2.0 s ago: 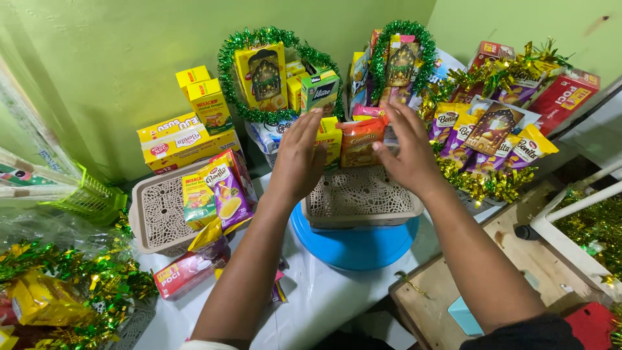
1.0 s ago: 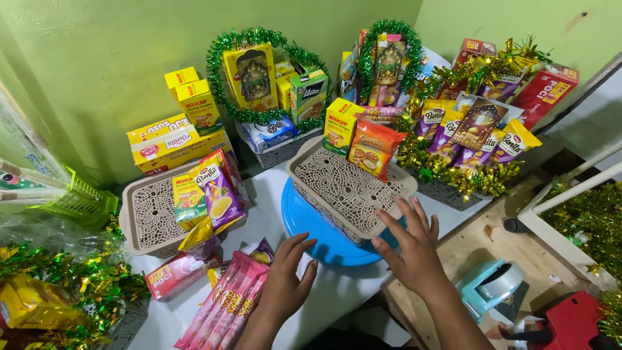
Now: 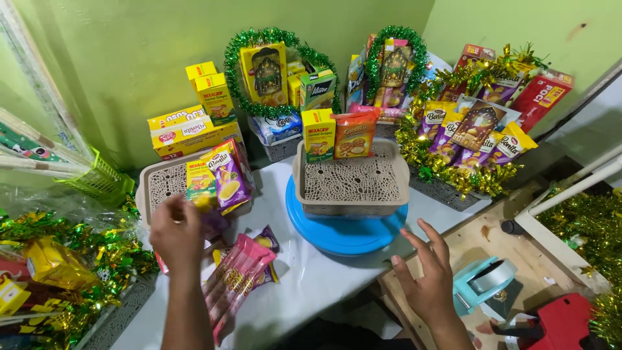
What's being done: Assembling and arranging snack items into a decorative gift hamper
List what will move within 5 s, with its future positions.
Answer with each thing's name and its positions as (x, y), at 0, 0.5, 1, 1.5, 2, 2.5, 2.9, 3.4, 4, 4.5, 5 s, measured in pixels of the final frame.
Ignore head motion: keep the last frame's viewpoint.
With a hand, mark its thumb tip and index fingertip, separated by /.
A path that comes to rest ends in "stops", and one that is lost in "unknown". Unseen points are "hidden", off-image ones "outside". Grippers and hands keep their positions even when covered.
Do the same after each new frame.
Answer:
yellow Mixagrip box: (200, 183) (203, 171) (184, 160) (374, 262) (430, 150) (398, 131) (393, 132) stops
orange biscuit packet: (355, 135) (355, 135) (355, 135) (355, 135) (355, 135) (355, 135) (355, 135) (355, 135) (364, 124) stops
left hand: (185, 206)/(184, 200) (217, 179)/(201, 187) (189, 165)/(150, 157) (367, 286)/(357, 239) (336, 271)/(334, 241) (325, 261)/(323, 236) (325, 260)/(323, 235) (300, 174)/(289, 158) (375, 131)/(377, 112) (373, 126)/(374, 114) (377, 120)/(379, 116)
right hand: (397, 257)/(400, 233) (411, 271)/(412, 251) (401, 264)/(402, 245) (372, 281)/(382, 246) (428, 162)/(446, 137) (397, 138)/(408, 118) (392, 141)/(401, 120) (391, 148)/(399, 123) stops

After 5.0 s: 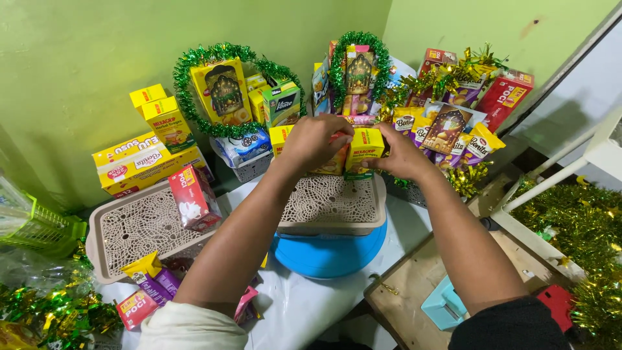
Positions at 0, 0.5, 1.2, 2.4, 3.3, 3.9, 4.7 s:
orange biscuit packet: (334, 156) (323, 142) (325, 147) stops
strip of clear tape: hidden hidden hidden (446, 326) (347, 115) (346, 132) (353, 129)
left hand: (347, 139)/(349, 135) (357, 155)/(352, 137) (371, 155)/(357, 134) (363, 157)/(353, 136) (363, 169)/(354, 134) (357, 172)/(353, 133) (375, 155)/(347, 131)
right hand: (363, 166)/(366, 139) (372, 163)/(366, 117) (464, 219)/(469, 202) (441, 327)/(442, 327) (348, 116)/(358, 131) (344, 133)/(363, 139) (354, 131)/(366, 134)

